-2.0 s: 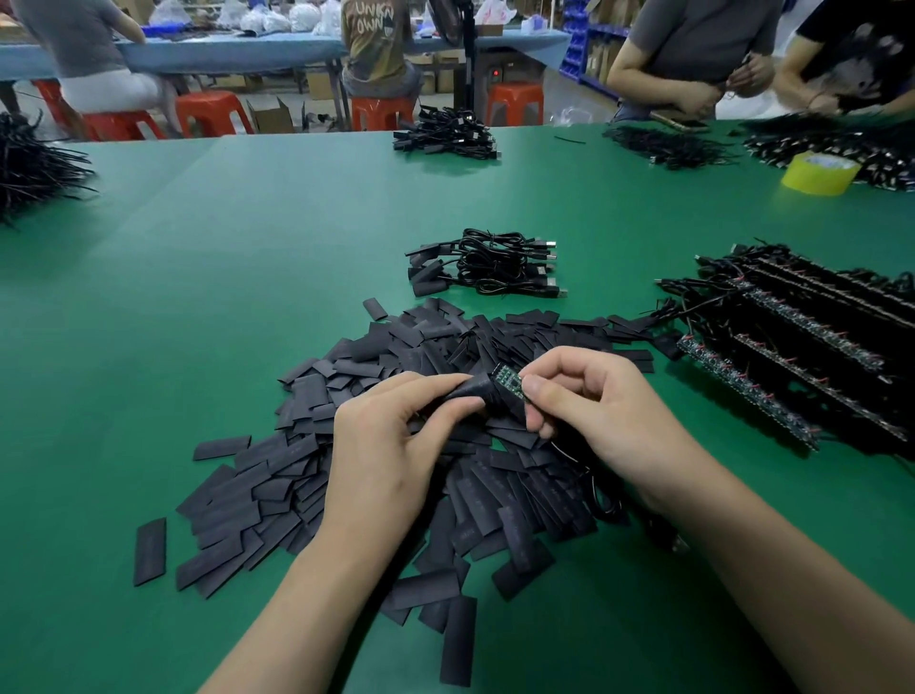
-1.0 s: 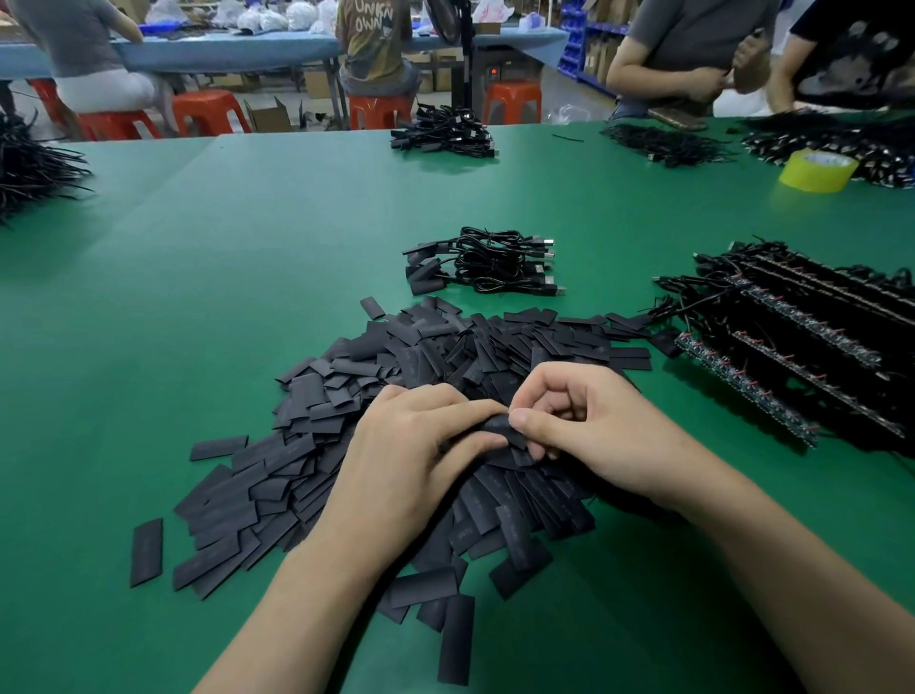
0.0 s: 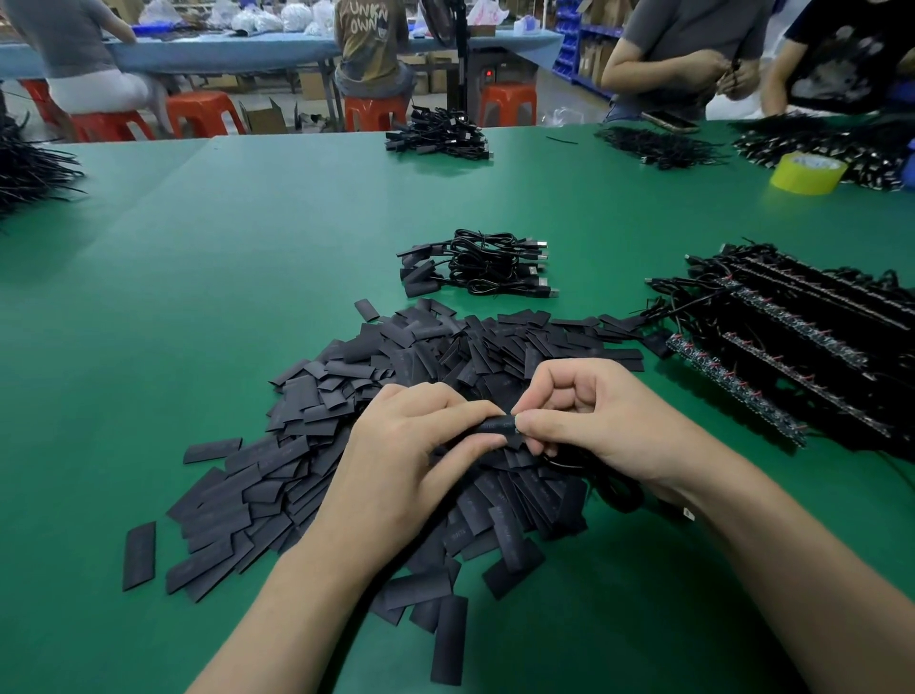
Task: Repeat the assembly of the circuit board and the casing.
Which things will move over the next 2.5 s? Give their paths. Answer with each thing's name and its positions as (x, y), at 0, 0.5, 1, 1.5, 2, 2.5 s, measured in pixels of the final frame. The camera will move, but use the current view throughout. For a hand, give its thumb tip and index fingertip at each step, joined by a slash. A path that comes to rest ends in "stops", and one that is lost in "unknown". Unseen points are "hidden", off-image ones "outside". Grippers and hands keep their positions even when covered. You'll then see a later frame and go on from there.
black USB cable with small circuit board: (600, 475) (579, 477) (565, 485) (540, 483) (535, 485) (503, 413)
flat black sleeve casing: (495, 425) (488, 413) (477, 402) (473, 385) (476, 386) (436, 356)
left hand: (496, 428)/(498, 407) (488, 416)/(486, 390) (486, 409)/(470, 368) (469, 396)/(455, 370) (454, 382)/(455, 371) (410, 360)/(411, 352)
right hand: (515, 424)/(521, 423) (519, 405)/(520, 416) (512, 404)/(513, 412) (502, 395)/(499, 405) (501, 398)/(503, 400) (492, 427)/(493, 403)

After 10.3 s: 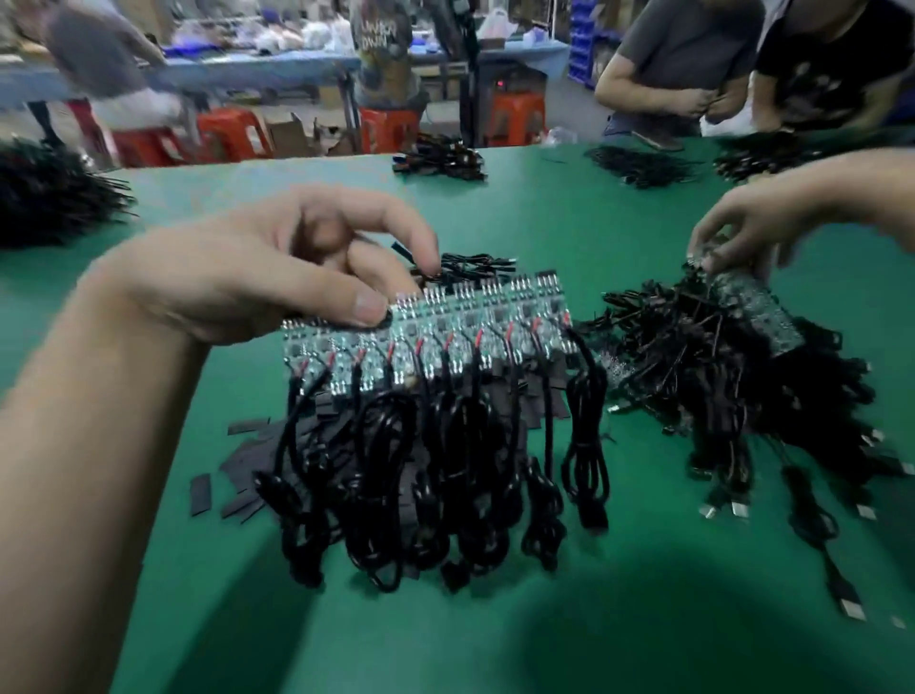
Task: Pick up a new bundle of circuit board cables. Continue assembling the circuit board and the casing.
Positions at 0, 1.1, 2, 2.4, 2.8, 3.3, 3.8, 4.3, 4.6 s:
circuit board strip with bundle of black cables: hidden (491, 462) (472, 464) (473, 470) (504, 477) (527, 481) stops
black USB cable with small circuit board: hidden (421, 522) (417, 506) (417, 512) (409, 489) (418, 488) (455, 493) (442, 470) (448, 475)

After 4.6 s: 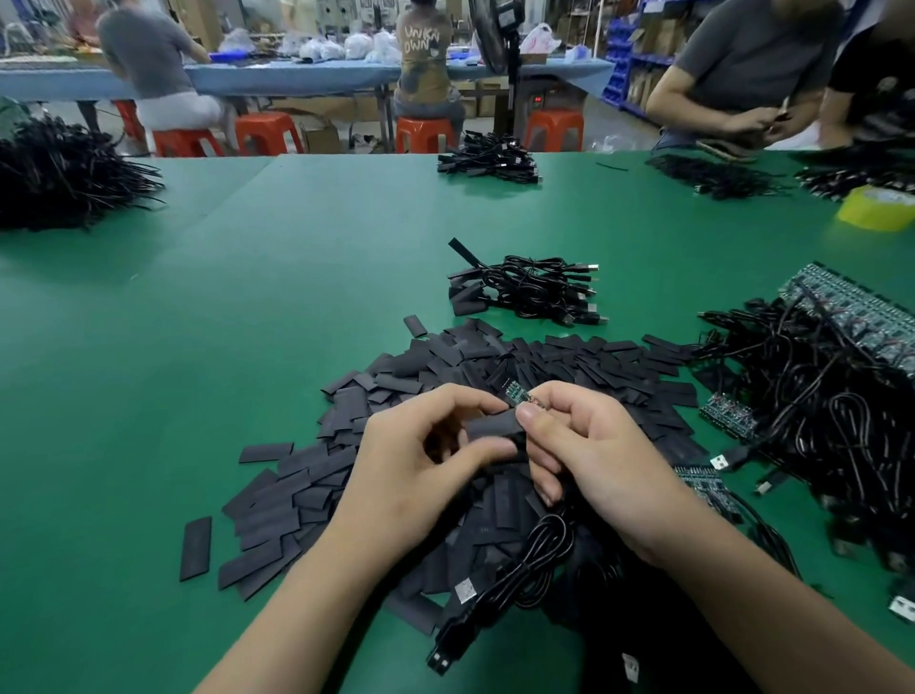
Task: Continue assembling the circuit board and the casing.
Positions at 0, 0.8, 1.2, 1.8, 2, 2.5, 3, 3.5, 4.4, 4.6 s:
flat black sleeve casing: (493, 425) (469, 409) (469, 433) (477, 428) (472, 424) (478, 425) (489, 402) (494, 404) (488, 398) (486, 397)
left hand: (510, 441)/(507, 416) (488, 421)/(479, 399) (487, 446)/(484, 411) (489, 441)/(492, 411) (488, 434)/(488, 405) (490, 433)/(493, 409) (490, 420)/(474, 366) (473, 396)/(478, 372) (481, 409)/(468, 385) (477, 404)/(465, 375)
right hand: (518, 408)/(520, 437) (521, 414)/(520, 430) (512, 432)/(512, 445) (515, 425)/(517, 435) (515, 428)/(519, 451) (515, 427)/(514, 451) (521, 419)/(518, 443) (520, 417)/(512, 432) (519, 423)/(502, 421) (515, 421)/(497, 413)

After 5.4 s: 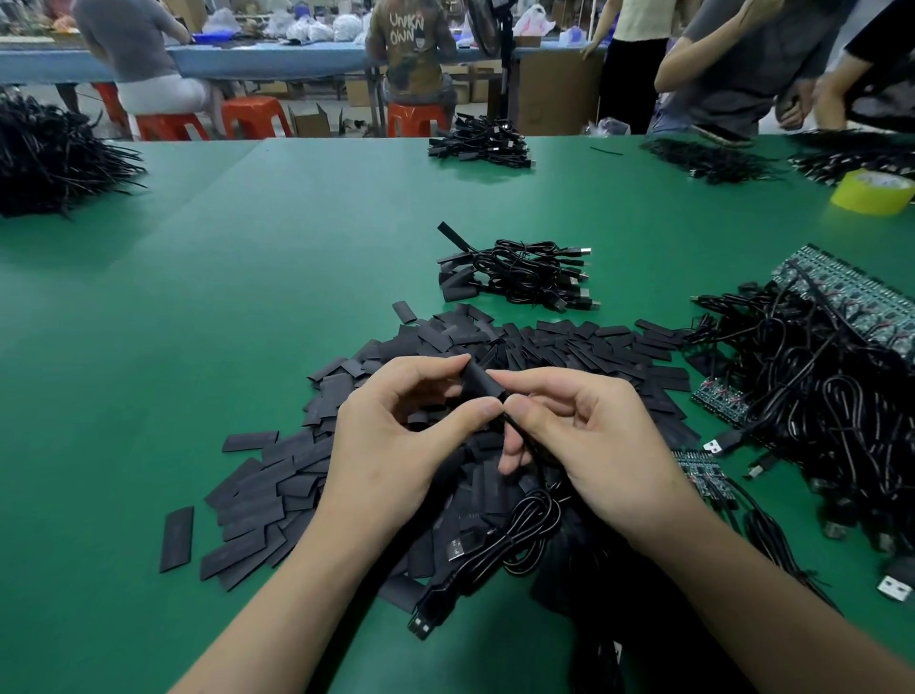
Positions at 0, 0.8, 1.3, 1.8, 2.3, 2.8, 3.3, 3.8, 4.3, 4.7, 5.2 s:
black USB cable with small circuit board: (526, 524) (527, 530) (526, 524) (526, 526) (525, 524) (523, 529) (524, 528) (492, 508) (514, 434) (489, 413) (477, 357)
flat black sleeve casing: (483, 381) (474, 397) (477, 384) (481, 384) (480, 381) (475, 380) (473, 383) (438, 360) (573, 258) (636, 337) (639, 295)
left hand: (495, 403)/(473, 359) (479, 409)/(477, 384) (458, 387)/(455, 361) (463, 389)/(462, 364) (462, 384)/(455, 367) (473, 382)/(470, 344) (484, 393)/(472, 362) (439, 364)/(422, 335) (482, 373)/(530, 389) (497, 415)/(512, 390) (472, 382)/(470, 341)
right hand: (509, 402)/(487, 379) (497, 418)/(472, 399) (505, 402)/(484, 387) (506, 402)/(484, 382) (510, 400)/(485, 391) (503, 411)/(475, 352) (503, 409)/(477, 358) (484, 454)/(488, 470) (515, 369)/(524, 380) (557, 390)/(539, 405) (554, 419)/(522, 396)

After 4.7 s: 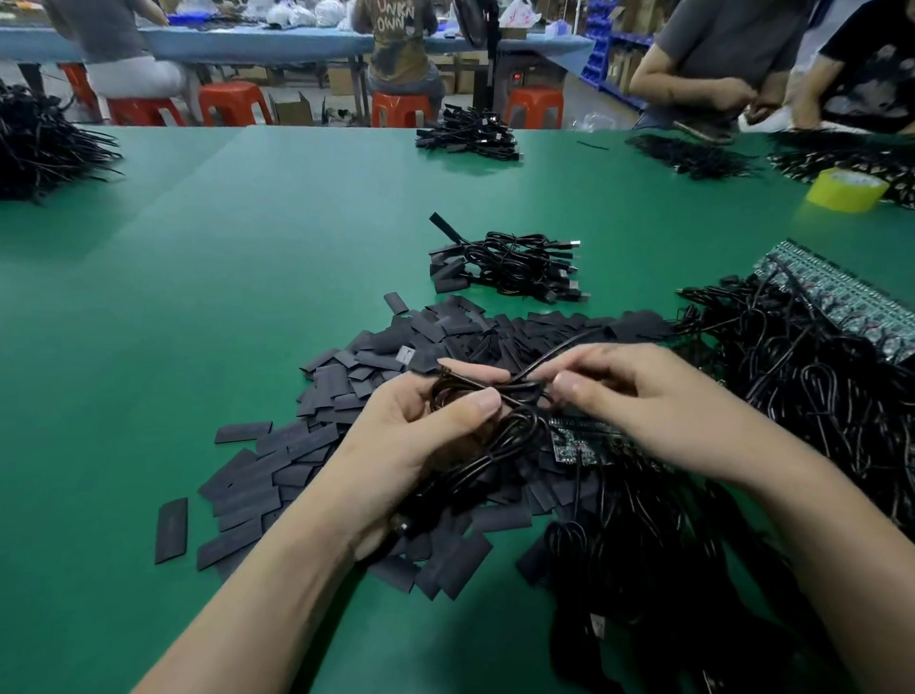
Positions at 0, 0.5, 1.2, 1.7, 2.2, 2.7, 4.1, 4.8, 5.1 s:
circuit board strip with bundle of black cables: (643, 515) (643, 515) (643, 515) (643, 515) (680, 547) (629, 518) (713, 546) stops
black USB cable with small circuit board: (486, 401) (477, 344) (568, 179) (512, 243) stops
flat black sleeve casing: (629, 325) (634, 284) (480, 127) (454, 240) stops
black USB cable with small circuit board: hidden hidden hidden hidden hidden (527, 560) (473, 530) (622, 319) (613, 484)
left hand: (494, 402)/(509, 378) (471, 370)/(469, 329) (514, 420)/(519, 405) (526, 439)/(530, 427) (570, 495)/(544, 523) (535, 430)/(523, 432) (509, 388)/(497, 385) (545, 478)/(455, 464) (536, 467)/(470, 456)
right hand: (551, 378)/(533, 393) (550, 405)/(518, 384) (538, 141)/(563, 155) (506, 273)/(513, 275) (587, 471)/(606, 446) (542, 440)/(548, 415) (598, 423)/(593, 406) (583, 229)/(565, 267) (536, 371)/(539, 389)

